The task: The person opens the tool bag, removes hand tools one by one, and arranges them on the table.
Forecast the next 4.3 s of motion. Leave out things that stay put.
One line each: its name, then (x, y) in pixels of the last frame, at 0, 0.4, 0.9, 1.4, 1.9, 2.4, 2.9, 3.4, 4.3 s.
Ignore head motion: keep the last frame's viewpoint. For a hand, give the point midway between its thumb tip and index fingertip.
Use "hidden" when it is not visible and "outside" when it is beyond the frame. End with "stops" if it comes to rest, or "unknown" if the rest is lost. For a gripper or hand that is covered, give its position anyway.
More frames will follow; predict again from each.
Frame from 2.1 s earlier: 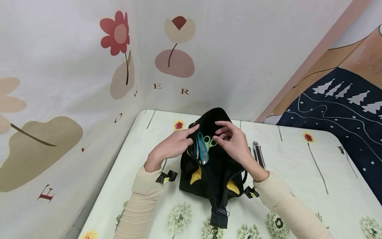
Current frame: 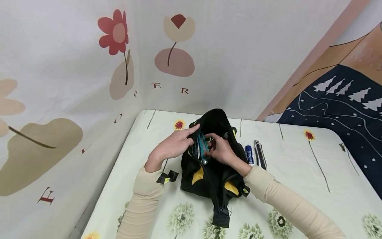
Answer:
teal utility knife: (203, 147) (203, 147) (204, 147) (205, 147) (206, 148) (206, 147) (208, 145) (211, 144) (219, 141)
right hand: (199, 145) (199, 146) (197, 148) (198, 148) (200, 149) (199, 149) (201, 147) (204, 148) (213, 144)

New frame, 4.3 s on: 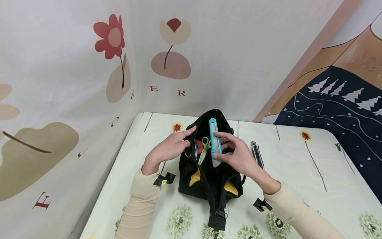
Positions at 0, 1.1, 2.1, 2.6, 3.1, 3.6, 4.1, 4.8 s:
teal utility knife: (215, 142) (236, 137) (256, 140) (263, 146) (269, 151) (271, 155) (268, 158) (268, 159)
right hand: (210, 145) (231, 141) (251, 144) (259, 149) (264, 154) (266, 157) (264, 160) (265, 161)

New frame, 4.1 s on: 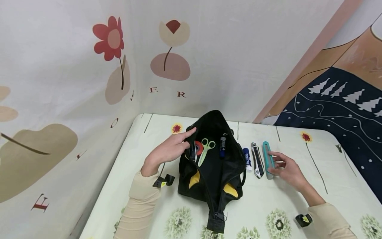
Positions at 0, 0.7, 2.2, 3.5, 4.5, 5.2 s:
right hand: (264, 161) (265, 163) (250, 137) (202, 129) (193, 140) (189, 147)

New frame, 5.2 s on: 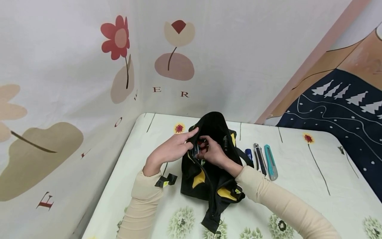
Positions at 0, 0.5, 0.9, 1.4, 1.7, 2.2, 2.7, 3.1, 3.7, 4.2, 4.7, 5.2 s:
silver utility knife with black ring end: (196, 150) (196, 149) (196, 148) (197, 148) (198, 148) (201, 146) (208, 146) (211, 146) (215, 145) (220, 143) (228, 141) (237, 140)
right hand: (192, 147) (191, 146) (191, 147) (190, 147) (191, 147) (193, 145) (199, 146) (202, 147) (206, 146) (211, 144) (220, 141) (229, 141)

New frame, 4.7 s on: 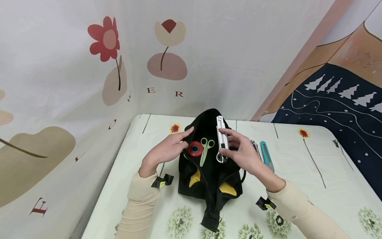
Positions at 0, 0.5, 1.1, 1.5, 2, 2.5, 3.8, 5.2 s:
silver utility knife with black ring end: (222, 139) (231, 137) (247, 137) (258, 137) (271, 139) (278, 146) (278, 155) (280, 157)
right hand: (215, 140) (224, 139) (240, 138) (251, 138) (263, 140) (272, 148) (274, 155) (279, 155)

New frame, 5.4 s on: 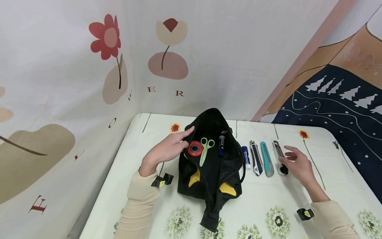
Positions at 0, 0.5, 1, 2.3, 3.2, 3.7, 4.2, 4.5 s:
right hand: (279, 153) (270, 141) (255, 132) (198, 139) (198, 146) (202, 145) stops

